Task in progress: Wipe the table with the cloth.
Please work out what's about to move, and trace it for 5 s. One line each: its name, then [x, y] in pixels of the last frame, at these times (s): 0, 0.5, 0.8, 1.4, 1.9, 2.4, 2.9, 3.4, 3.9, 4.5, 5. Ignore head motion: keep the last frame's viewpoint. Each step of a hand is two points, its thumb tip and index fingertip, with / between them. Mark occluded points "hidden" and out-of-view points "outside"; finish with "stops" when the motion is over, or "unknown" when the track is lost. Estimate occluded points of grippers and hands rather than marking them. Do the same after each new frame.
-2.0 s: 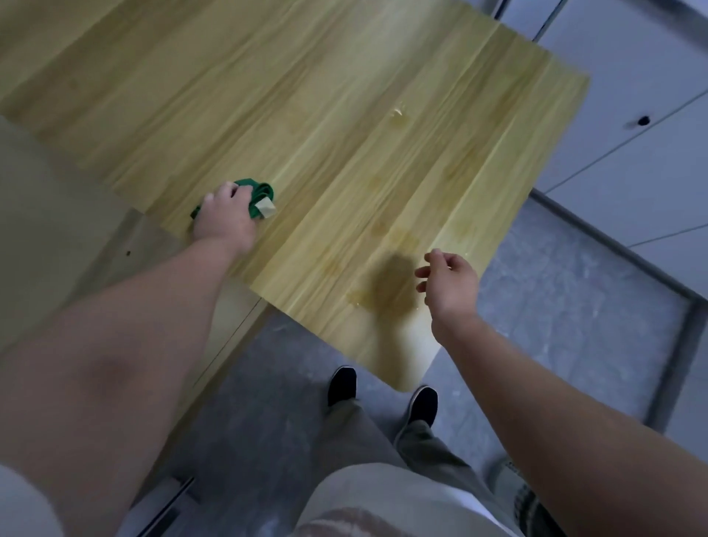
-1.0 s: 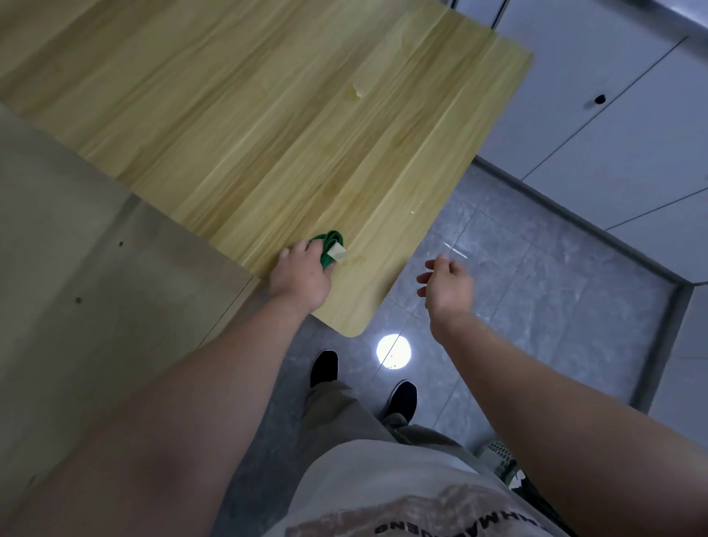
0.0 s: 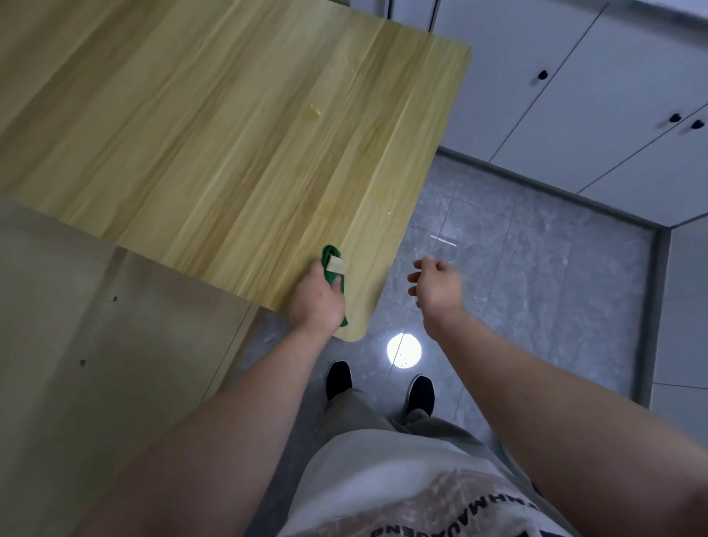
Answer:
green cloth: [334, 273] [273, 224] [215, 195] [161, 170] [277, 218] [369, 275] [491, 260] [598, 401] [576, 434] [573, 417] [571, 361]
wastebasket with black liner: [544, 457] [544, 457] [544, 457] [544, 457] [544, 457] [544, 457] [544, 457] [544, 457] [539, 467] [533, 438] [533, 353]
left hand: [334, 274]/[329, 273] [267, 242]/[262, 232] [205, 215]/[206, 208] [166, 178]/[167, 169] [281, 236]/[284, 205] [374, 296]/[379, 261] [487, 265]/[492, 252] [606, 398]/[609, 393] [580, 435]/[585, 429] [577, 418]/[583, 411] [577, 361]/[582, 351]
right hand: [431, 261]/[414, 266] [417, 258]/[402, 265] [362, 247]/[351, 252] [274, 214]/[267, 225] [355, 230]/[344, 236] [432, 269]/[421, 273] [513, 314]/[505, 315] [585, 477]/[584, 472] [553, 490]/[541, 491] [549, 470]/[544, 471] [569, 414]/[572, 412]

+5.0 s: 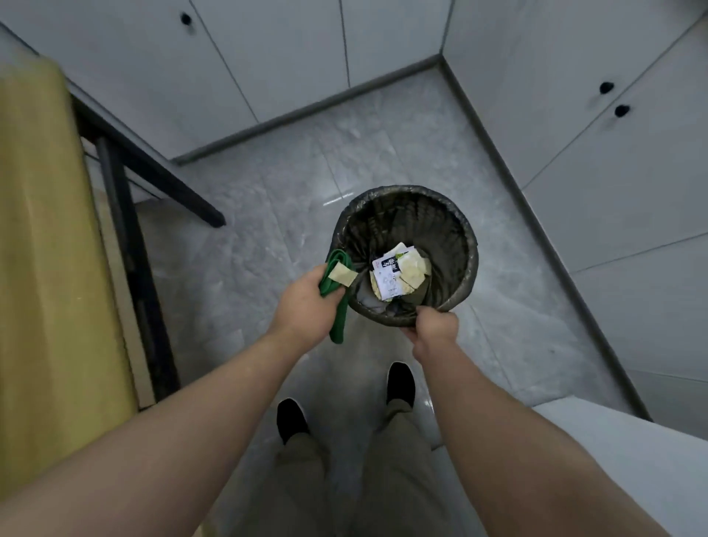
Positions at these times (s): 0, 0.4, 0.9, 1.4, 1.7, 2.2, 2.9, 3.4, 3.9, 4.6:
green cloth: [337, 288] [136, 329] outside outside outside outside outside [49, 279] [100, 290] outside
wastebasket with black liner: [404, 256] [263, 255] [200, 267] [200, 273] [215, 273] [198, 284] [185, 288] [185, 282] [178, 280] [171, 275]
left hand: [339, 285]/[342, 269] [129, 312]/[124, 302] outside outside outside outside outside [51, 301]/[58, 295] [90, 280]/[97, 276] outside
right hand: [413, 312]/[422, 304] [289, 322]/[296, 300] [201, 322]/[238, 305] [206, 323]/[241, 312] [222, 310]/[246, 316] [201, 337]/[229, 323] [198, 337]/[215, 330] [198, 331]/[225, 324] [192, 331]/[212, 320] [182, 330]/[203, 315]

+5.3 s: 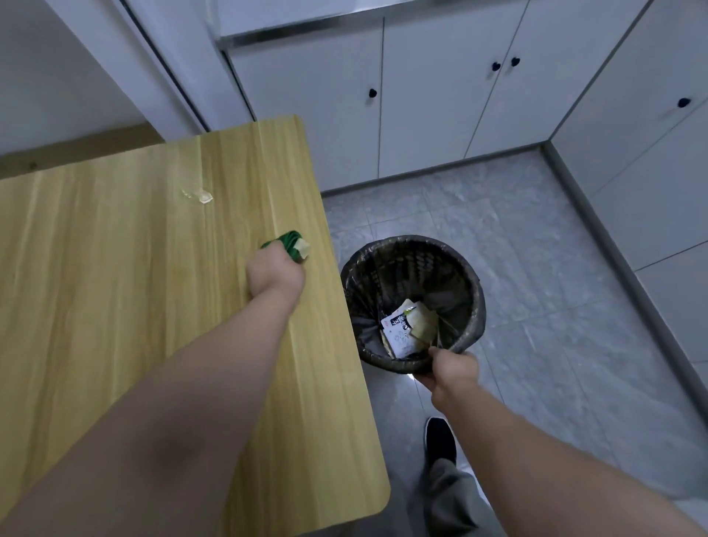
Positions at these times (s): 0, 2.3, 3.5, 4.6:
green cloth: [289, 247] [191, 281] [277, 198] [170, 193]
wastebasket with black liner: [413, 303] [391, 243] [397, 227] [382, 222]
left hand: [284, 261]/[287, 259] [191, 306]/[188, 300] [287, 205]/[271, 188] [168, 210]/[162, 214]
right hand: [424, 354]/[431, 345] [417, 269]/[425, 268] [427, 251]/[431, 247] [410, 247]/[415, 244]

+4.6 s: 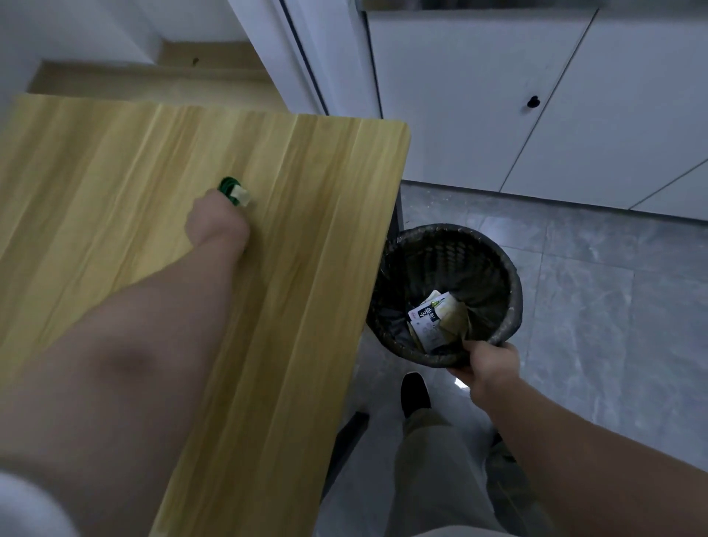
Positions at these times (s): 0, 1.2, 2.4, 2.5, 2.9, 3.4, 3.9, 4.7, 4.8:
green cloth: [231, 192] [420, 227] [385, 146] [400, 149] [392, 135] [271, 130] [391, 123] [607, 348] [634, 378]
wastebasket with black liner: [445, 295] [455, 297] [462, 266] [464, 265] [464, 260] [459, 256] [468, 263] [584, 354] [614, 384]
left hand: [222, 211]/[218, 211] [409, 237]/[412, 224] [394, 155]/[395, 155] [401, 160]/[407, 156] [390, 126]/[392, 130] [276, 136]/[272, 135] [399, 126]/[401, 131] [610, 329]/[617, 322] [640, 362]/[650, 359]
right hand: [460, 344]/[470, 338] [463, 348]/[474, 342] [473, 314]/[484, 312] [477, 312]/[487, 311] [475, 308]/[484, 305] [474, 304]/[484, 302] [485, 314]/[496, 311] [575, 417]/[592, 416] [602, 448]/[619, 449]

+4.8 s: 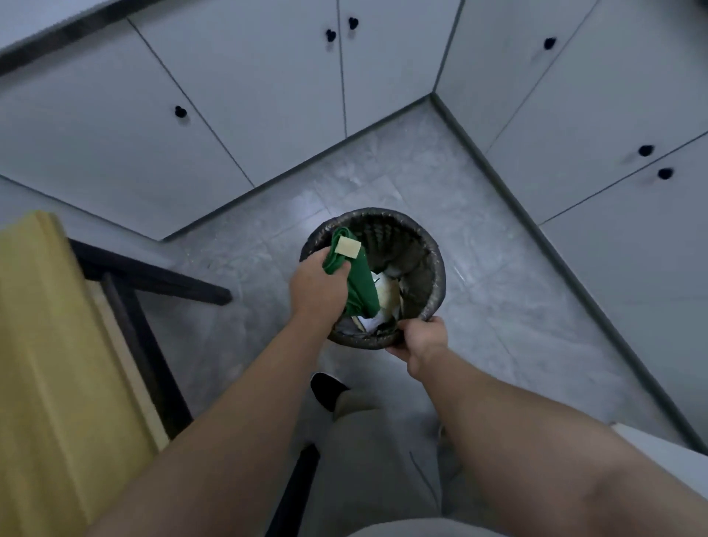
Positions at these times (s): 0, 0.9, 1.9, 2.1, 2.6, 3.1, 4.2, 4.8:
green cloth: [353, 273] [503, 307] [520, 281] [498, 302] [426, 362] [569, 308] [547, 283] [522, 262]
wastebasket with black liner: [376, 278] [506, 294] [506, 303] stops
left hand: [345, 260]/[350, 252] [500, 297]/[497, 290] [516, 268]/[504, 263] [486, 289]/[476, 284] [417, 366]/[397, 348] [560, 334]/[552, 339] [517, 310]/[510, 306] [542, 311]/[518, 277]
right hand: [398, 328]/[409, 317] [525, 329]/[531, 325] [529, 319]/[520, 322] [516, 342]/[496, 337] [452, 371]/[441, 350] [593, 313]/[588, 305] [561, 284]/[558, 280] [537, 241]/[529, 235]

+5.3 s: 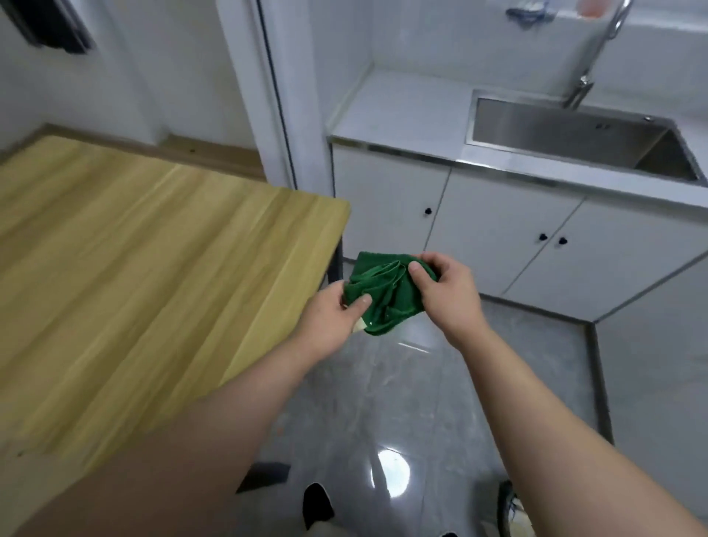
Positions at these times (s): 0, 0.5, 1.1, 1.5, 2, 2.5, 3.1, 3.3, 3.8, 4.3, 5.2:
green cloth: [388, 290] [191, 286] [160, 314] [154, 330] [103, 400] [87, 408] [104, 432] [112, 425] [57, 427] [74, 399] [106, 344]
left hand: [368, 296]/[367, 292] [156, 316]/[170, 291] [136, 332]/[135, 325] [111, 367]/[125, 338] [124, 361]/[84, 366] [59, 378]/[49, 382] [83, 414]/[84, 390] [103, 433]/[110, 396] [40, 432]/[46, 397] [63, 399]/[64, 371] [90, 360]/[88, 334]
right hand: [413, 265]/[404, 265] [210, 264]/[194, 260] [178, 313]/[163, 288] [200, 323]/[181, 306] [141, 357]/[110, 400] [110, 411]/[129, 389] [131, 432]/[147, 407] [103, 445]/[120, 413] [63, 460]/[51, 422] [66, 420]/[79, 389] [115, 373]/[107, 344]

